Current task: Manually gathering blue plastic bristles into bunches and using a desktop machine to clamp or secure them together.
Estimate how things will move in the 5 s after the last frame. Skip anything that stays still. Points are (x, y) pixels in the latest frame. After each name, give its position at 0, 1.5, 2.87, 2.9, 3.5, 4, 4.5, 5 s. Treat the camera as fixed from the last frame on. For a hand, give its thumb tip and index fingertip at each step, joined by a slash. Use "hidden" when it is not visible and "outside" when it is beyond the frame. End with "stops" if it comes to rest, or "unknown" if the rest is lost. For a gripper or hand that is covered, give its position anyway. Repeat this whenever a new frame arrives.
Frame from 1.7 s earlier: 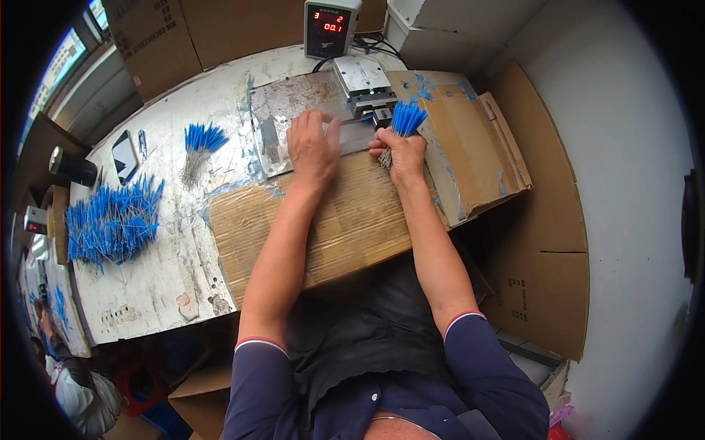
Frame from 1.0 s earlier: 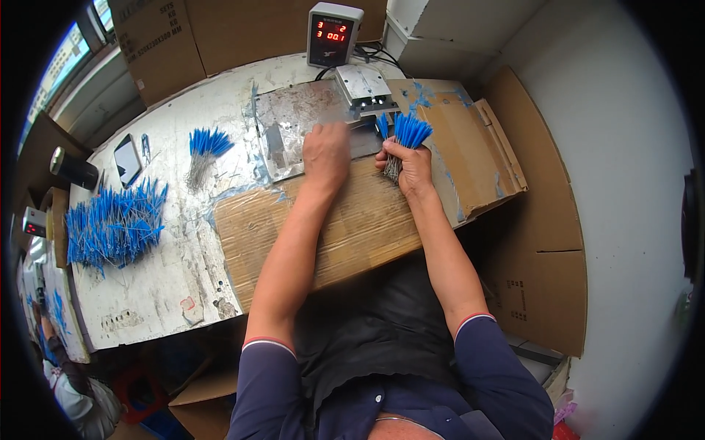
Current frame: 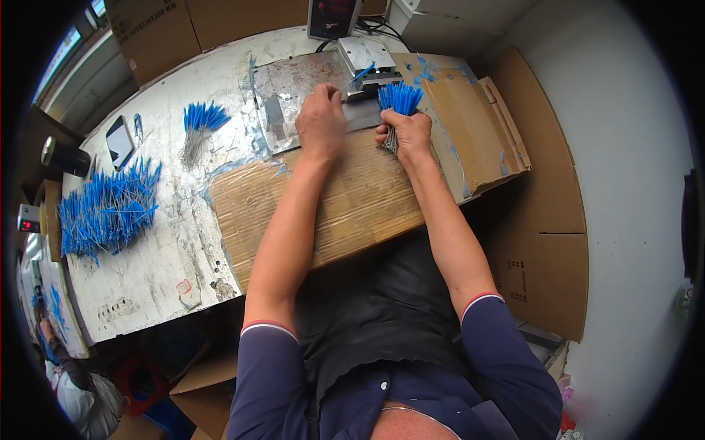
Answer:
few blue-tipped bristles: (358, 78) (367, 94) (373, 93) (372, 94) (356, 79) (372, 89) (372, 91) (360, 74)
left hand: (338, 93)/(333, 92) (350, 103)/(346, 99) (353, 103)/(348, 101) (353, 103)/(348, 101) (336, 94)/(332, 96) (350, 99)/(345, 99) (353, 102)/(347, 102) (343, 93)/(339, 94)

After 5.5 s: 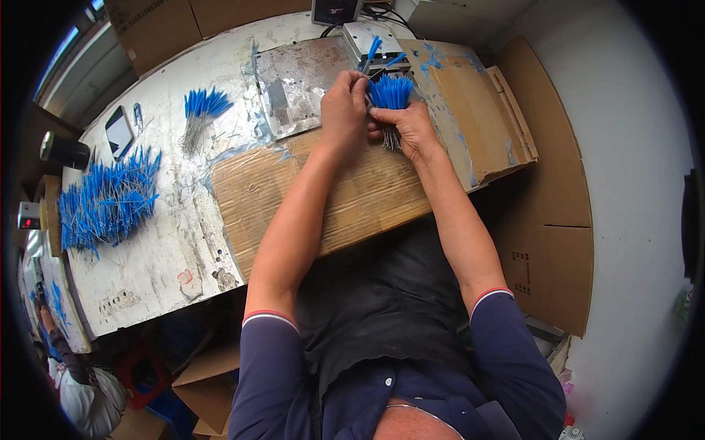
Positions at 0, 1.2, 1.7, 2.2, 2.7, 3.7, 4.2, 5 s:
large bunch of blue-tipped bristles: (391, 103) (438, 104) (398, 111) (410, 104) (409, 101) (408, 106) (396, 107) (407, 105)
few blue-tipped bristles: (373, 59) (372, 60) (369, 57) (315, 62) (346, 70) (365, 66) (369, 61) (348, 56)
left hand: (363, 80)/(362, 81) (353, 79)/(348, 76) (360, 82)/(356, 80) (333, 73)/(327, 73) (347, 80)/(341, 79) (347, 86)/(346, 84) (364, 82)/(363, 80) (347, 77)/(349, 77)
right hand: (374, 109)/(376, 106) (425, 95)/(425, 100) (380, 123)/(385, 121) (390, 109)/(395, 110) (391, 104)/(396, 107) (393, 108)/(394, 112) (381, 112)/(385, 111) (389, 105)/(392, 107)

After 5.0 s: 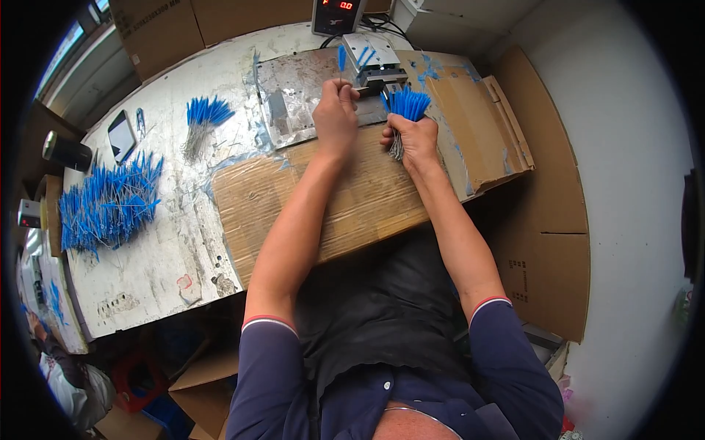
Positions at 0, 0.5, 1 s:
few blue-tipped bristles: (347, 67) (331, 70) (365, 79)
left hand: (347, 87)/(348, 87) (334, 83)/(333, 83) (354, 92)/(350, 92)

